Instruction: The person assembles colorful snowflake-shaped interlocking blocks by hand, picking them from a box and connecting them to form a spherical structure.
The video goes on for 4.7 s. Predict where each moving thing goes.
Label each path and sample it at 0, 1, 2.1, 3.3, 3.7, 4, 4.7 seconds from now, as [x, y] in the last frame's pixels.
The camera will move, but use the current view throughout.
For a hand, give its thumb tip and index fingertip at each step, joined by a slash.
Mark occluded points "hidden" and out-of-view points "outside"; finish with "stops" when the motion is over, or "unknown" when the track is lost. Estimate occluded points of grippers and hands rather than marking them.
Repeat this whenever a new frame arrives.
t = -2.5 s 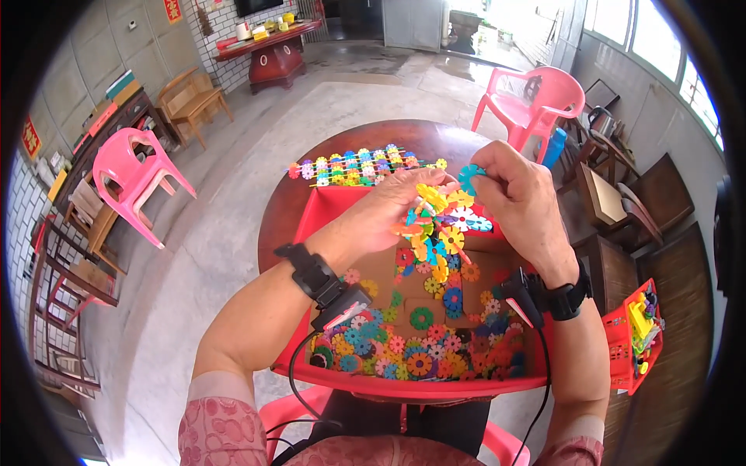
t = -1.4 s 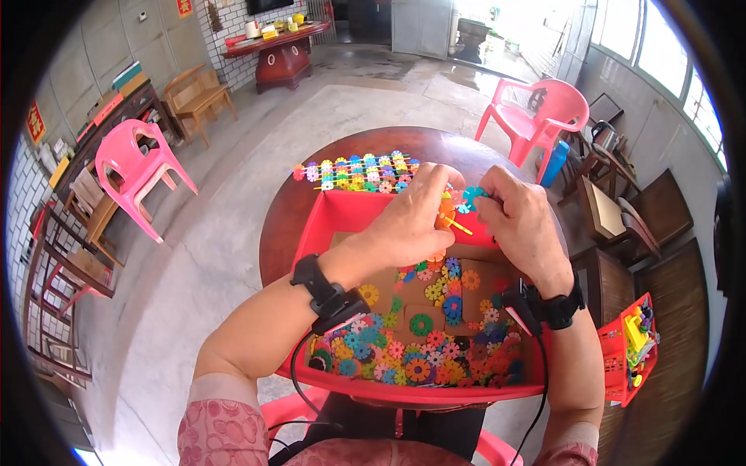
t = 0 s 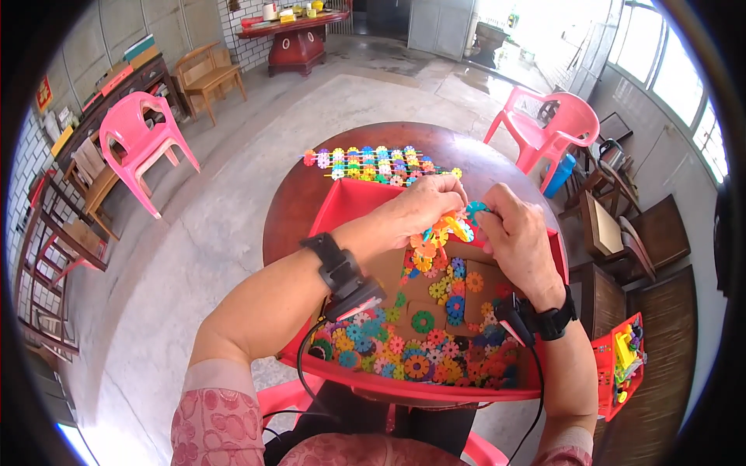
multicolored snowflake block sphere: [443, 233] [469, 218] [466, 189] [454, 193] [453, 189] stops
teal snowflake block: [476, 212] [501, 196] [488, 160] [477, 166] [481, 165] [483, 167] [486, 162]
left hand: [463, 204]/[467, 209] [472, 191]/[478, 183] [465, 155]/[474, 164] [448, 145]/[467, 162] [437, 135]/[465, 158] [435, 137]/[465, 163] [436, 131]/[472, 157]
right hand: [484, 214]/[493, 210] [518, 189]/[508, 190] [448, 274]/[437, 268] [512, 193]/[509, 195] [510, 191]/[509, 195] [508, 197]/[512, 195] [509, 199]/[511, 193]

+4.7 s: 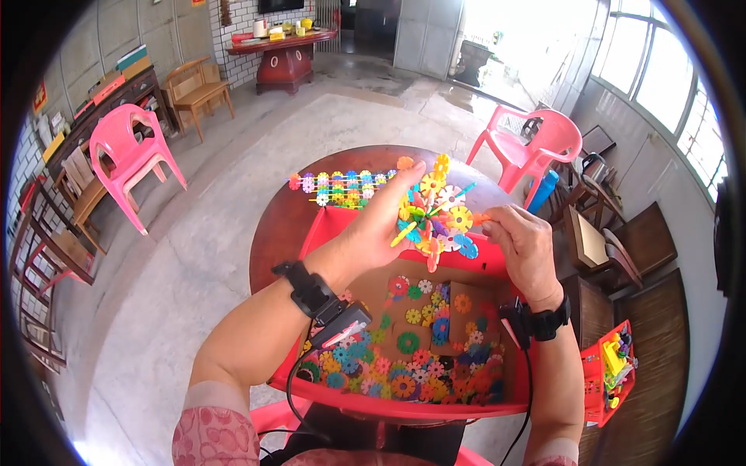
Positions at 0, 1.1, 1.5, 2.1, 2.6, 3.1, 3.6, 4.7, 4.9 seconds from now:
multicolored snowflake block sphere: [434, 214] [441, 216] [441, 217] [442, 217] [444, 220] [440, 223] [438, 223] [429, 200] [439, 210]
teal snowflake block: [466, 190] [477, 185] [479, 184] [484, 185] [489, 188] [485, 192] [480, 191] [452, 167] [462, 180]
orange snowflake block: [480, 218] [492, 220] [494, 219] [498, 219] [501, 223] [495, 226] [486, 230] [464, 194] [476, 210]
left hand: [419, 161]/[454, 185] [433, 168]/[458, 176] [439, 172]/[456, 174] [441, 169]/[463, 172] [447, 184]/[457, 167] [444, 184]/[454, 170] [446, 188]/[455, 172] [420, 164]/[437, 168] [434, 173]/[450, 182]
right hand: [489, 225]/[491, 218] [496, 225]/[503, 217] [498, 225]/[502, 217] [501, 224]/[505, 217] [500, 227]/[505, 217] [494, 230]/[500, 222] [487, 236]/[493, 228] [422, 310]/[404, 302] [421, 322]/[401, 307]

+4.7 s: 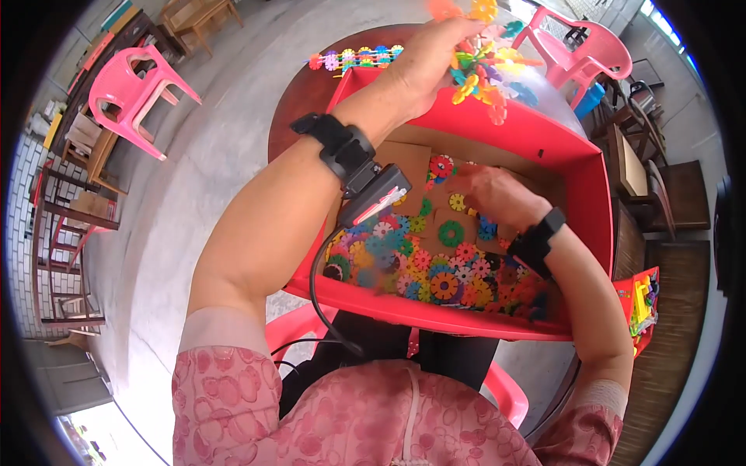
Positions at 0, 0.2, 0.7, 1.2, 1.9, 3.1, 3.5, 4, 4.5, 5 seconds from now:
multicolored snowflake block sphere: [484, 64] [496, 79] [497, 86] [507, 81] [504, 83] [525, 108] [524, 100] [534, 96] [524, 100] [525, 134]
teal snowflake block: [512, 29] [524, 48] [537, 64] [542, 77] [546, 92] hidden hidden hidden hidden hidden
orange snowflake block: [528, 62] [541, 85] [550, 103] [549, 110] [542, 121] hidden hidden hidden hidden hidden
yellow-green snowflake block: hidden hidden hidden hidden hidden [571, 91] [564, 94] [573, 91] [560, 95] [546, 103]
left hand: [472, 18]/[493, 30] [490, 33]/[508, 50] [469, 16]/[504, 47] [479, 54]/[506, 63] [480, 40]/[505, 67] [550, 113]/[530, 70] [547, 117]/[518, 56] [522, 84]/[516, 55] [499, 85]/[498, 78] [506, 112]/[502, 104]
right hand: [468, 201]/[448, 190] [466, 216]/[443, 197] [462, 203]/[455, 191] [457, 205]/[447, 193] [457, 205]/[455, 196] [589, 103]/[587, 89] [579, 106]/[583, 91] [588, 106]/[591, 93] [575, 109]/[578, 96] [559, 112]/[565, 101]

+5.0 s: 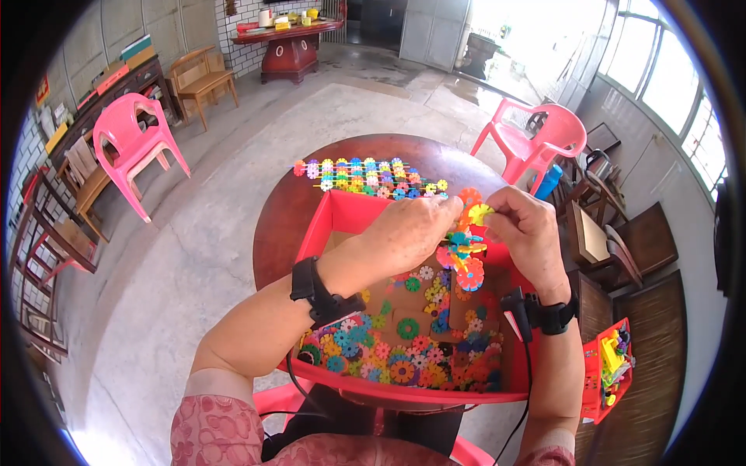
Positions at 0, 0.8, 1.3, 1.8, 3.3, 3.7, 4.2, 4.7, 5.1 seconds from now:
multicolored snowflake block sphere: [463, 240] [466, 245] [465, 253] [466, 224] [451, 221] [435, 246] [445, 249] [449, 230] [449, 230]
teal snowflake block: hidden hidden hidden [496, 233] [484, 240] [479, 254] [484, 228] [484, 207] [476, 200]
orange snowflake block: hidden hidden hidden [491, 259] hidden hidden [487, 266] [492, 239] [489, 228]
yellow-green snowflake block: [479, 213] [487, 222] [483, 227] [464, 182] [423, 198] [401, 229] [403, 260] [421, 221] [420, 225]
left hand: [448, 224]/[445, 218] [450, 228]/[446, 224] [455, 239]/[450, 228] [444, 213]/[455, 208] [431, 170]/[440, 206] [429, 176]/[437, 228] [440, 228]/[446, 225] [445, 212]/[461, 206] [445, 211]/[458, 206]
right hand: [490, 219]/[495, 209] [499, 225]/[502, 215] [497, 231]/[496, 220] [564, 177]/[556, 178] [483, 218]/[484, 220] [479, 229]/[476, 231] [475, 223]/[467, 221] [419, 297]/[405, 287] [439, 275]/[430, 257]

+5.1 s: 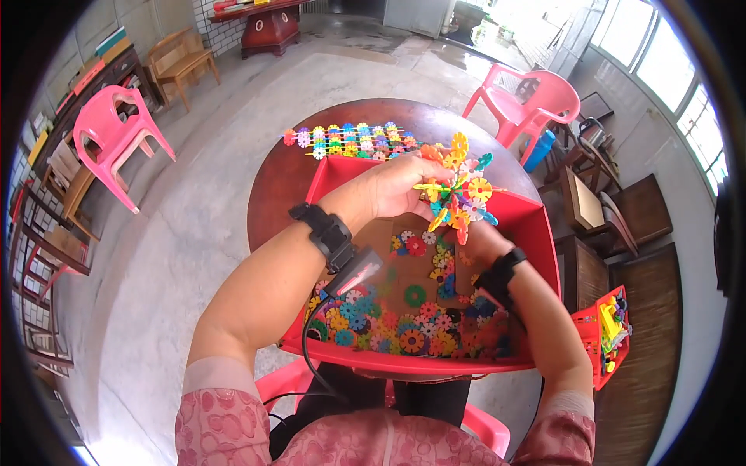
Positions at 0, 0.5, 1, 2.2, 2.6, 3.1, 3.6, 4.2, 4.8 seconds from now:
multicolored snowflake block sphere: [457, 192] [465, 240] [462, 265] [462, 259] [447, 273] [445, 275] [439, 265] [459, 187] [460, 182]
teal snowflake block: [484, 162] [500, 224] [503, 260] [500, 258] [492, 276] [488, 278] [483, 267] [487, 200] [486, 196]
orange snowflake block: [498, 190] [504, 256] [498, 293] [496, 291] [483, 309] [473, 309] [471, 300] [476, 225] [478, 219]
yellow-green snowflake block: [427, 188] [436, 222] [437, 241] [445, 230] [423, 253] [425, 258] [426, 240] [461, 145] [463, 138]
green snowflake block: hidden [531, 192] [506, 213] [509, 210] [502, 224] [507, 232] [496, 223] [504, 167] [501, 163]
left hand: [453, 172]/[465, 168] [469, 214]/[477, 201] [478, 247]/[489, 236] [475, 207]/[482, 225] [481, 229]/[484, 234] [493, 234]/[487, 237] [487, 227]/[486, 231] [469, 159]/[475, 168] [473, 150]/[481, 154]
right hand: [442, 239]/[433, 221] [542, 191]/[535, 182] [517, 208]/[512, 203] [516, 216]/[510, 205] [508, 228]/[509, 218] [512, 237]/[522, 230] [502, 227]/[506, 226] [530, 185]/[516, 193] [451, 289]/[441, 280]

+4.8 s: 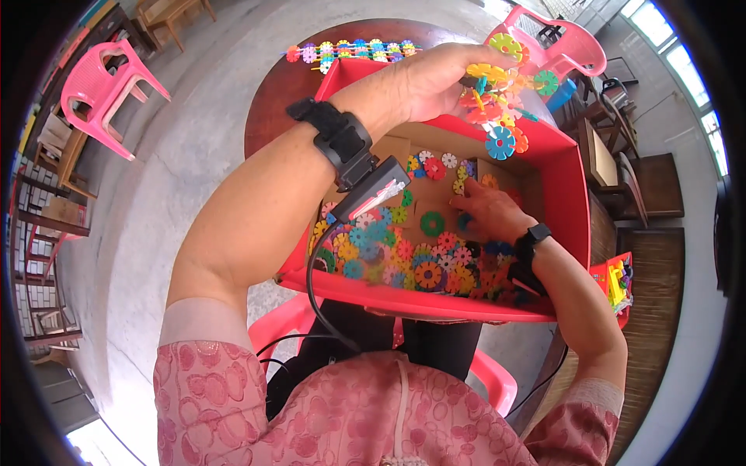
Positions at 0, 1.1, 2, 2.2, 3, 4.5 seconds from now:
multicolored snowflake block sphere: [499, 96] [489, 157] [492, 181] [493, 181] [486, 179] [475, 193]
teal snowflake block: [528, 115] [512, 186] [511, 221] [511, 219] [504, 209] [485, 231]
orange snowflake block: [518, 140] [494, 205] [490, 236] [490, 235] [484, 227] [457, 240]
yellow-green snowflake block: [505, 48] [501, 118] [513, 139] [514, 140] [509, 141] [507, 160]
green snowflake block: [545, 83] [536, 159] [540, 197] [539, 197] [534, 190] [520, 219]
blue snowflake block: hidden [565, 118] [540, 129] [538, 133] [535, 135] [531, 151]
left hand: [518, 60]/[523, 70] [506, 122]/[504, 119] [511, 131]/[517, 141] [514, 131]/[518, 140] [510, 129]/[510, 138] [515, 146]/[511, 153]
right hand: [470, 221]/[459, 210] [570, 124]/[565, 114] [552, 135]/[550, 123] [550, 138]/[548, 127] [545, 142]/[542, 131] [540, 160]/[540, 146]

